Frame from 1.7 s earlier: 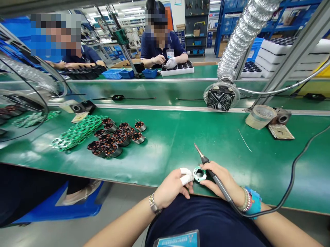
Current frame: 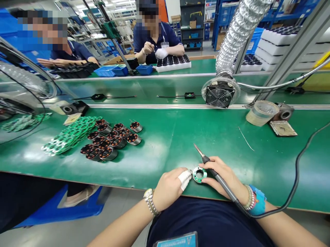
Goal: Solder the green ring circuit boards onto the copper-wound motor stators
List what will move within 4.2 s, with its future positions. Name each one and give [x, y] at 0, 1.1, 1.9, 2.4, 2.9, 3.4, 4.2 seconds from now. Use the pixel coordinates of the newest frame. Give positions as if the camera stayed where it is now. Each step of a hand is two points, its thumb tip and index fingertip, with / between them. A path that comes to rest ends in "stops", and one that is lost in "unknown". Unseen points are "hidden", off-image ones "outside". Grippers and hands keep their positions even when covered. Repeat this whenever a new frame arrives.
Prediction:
soldering iron: [216, 175] [215, 174] [216, 185] [216, 184] stops
left hand: [188, 179]/[192, 175] [196, 173]/[192, 177] [195, 178]/[195, 184] [191, 182]/[195, 182] [192, 179]/[197, 179] [197, 178]/[195, 180] [203, 175]/[197, 175]
right hand: [204, 178]/[200, 168] [204, 179]/[201, 169] [205, 187]/[202, 177] stops

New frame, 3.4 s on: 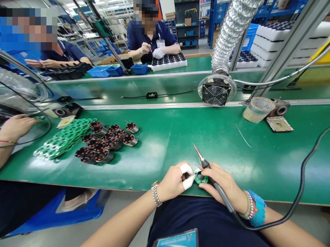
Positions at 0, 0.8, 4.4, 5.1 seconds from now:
soldering iron: [213, 180] [213, 180] hidden [326, 126]
stator with green ring board: [201, 177] [201, 176] [144, 93] [144, 93]

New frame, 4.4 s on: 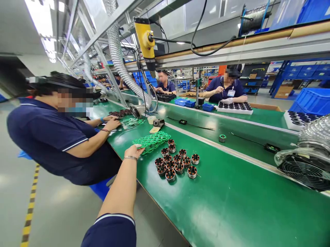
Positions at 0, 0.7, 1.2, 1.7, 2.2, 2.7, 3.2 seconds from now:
stack of green ring board panels: hidden hidden [264, 223] outside outside outside outside

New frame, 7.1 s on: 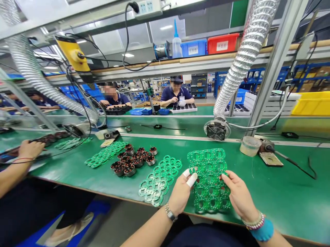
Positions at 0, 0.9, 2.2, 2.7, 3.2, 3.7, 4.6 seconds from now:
stack of green ring board panels: [209, 180] [209, 179] [207, 159] [204, 165] [205, 162] [214, 161] [207, 171]
left hand: [198, 173]/[197, 167] [204, 178]/[205, 168] [206, 160]/[206, 162] [206, 158]/[206, 156] [206, 156]/[207, 156] [194, 150]/[199, 151] [203, 177]/[201, 166]
right hand: [223, 174]/[220, 175] [211, 173]/[208, 171] [211, 162]/[212, 166] [208, 160]/[204, 162] [207, 162]/[207, 163] [209, 159]/[207, 157] [217, 173]/[215, 166]

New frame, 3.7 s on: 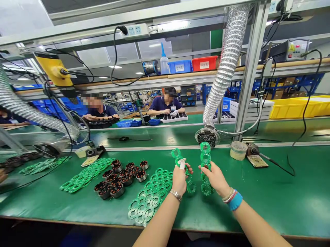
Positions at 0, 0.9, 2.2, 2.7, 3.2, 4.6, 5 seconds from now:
stack of green ring board panels: [206, 169] [201, 180] [209, 175] [209, 167] [206, 164] [198, 163] [206, 161]
left hand: [186, 160]/[191, 160] [196, 187]/[194, 175] [205, 182]/[202, 172] [207, 170]/[203, 171] [204, 169]/[202, 169] [195, 165]/[194, 162] [202, 163]/[200, 160]
right hand: [201, 168]/[199, 166] [210, 181]/[207, 174] [214, 177]/[211, 174] [211, 167]/[210, 164] [209, 166]/[205, 159] [200, 164]/[200, 162] [208, 161]/[208, 158]

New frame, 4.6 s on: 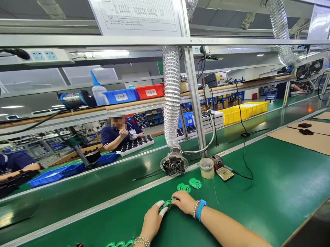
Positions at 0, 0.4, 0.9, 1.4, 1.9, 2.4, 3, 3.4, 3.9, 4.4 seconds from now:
stack of green ring board panels: [168, 204] [176, 196] [174, 201] [173, 197] [186, 189] stops
stack of green ring board panels: [120, 244] [120, 244] [120, 244] [120, 244] [120, 244] outside outside outside outside outside
left hand: [164, 207]/[164, 203] [173, 201]/[172, 196] [173, 206]/[175, 200] [172, 196]/[171, 192] [140, 208]/[138, 200] outside outside outside outside outside/[139, 246]
right hand: [171, 203]/[171, 199] [179, 195]/[179, 190] [173, 203]/[173, 199] [174, 196]/[174, 191] [176, 196]/[174, 189] outside outside outside outside outside/[148, 246]

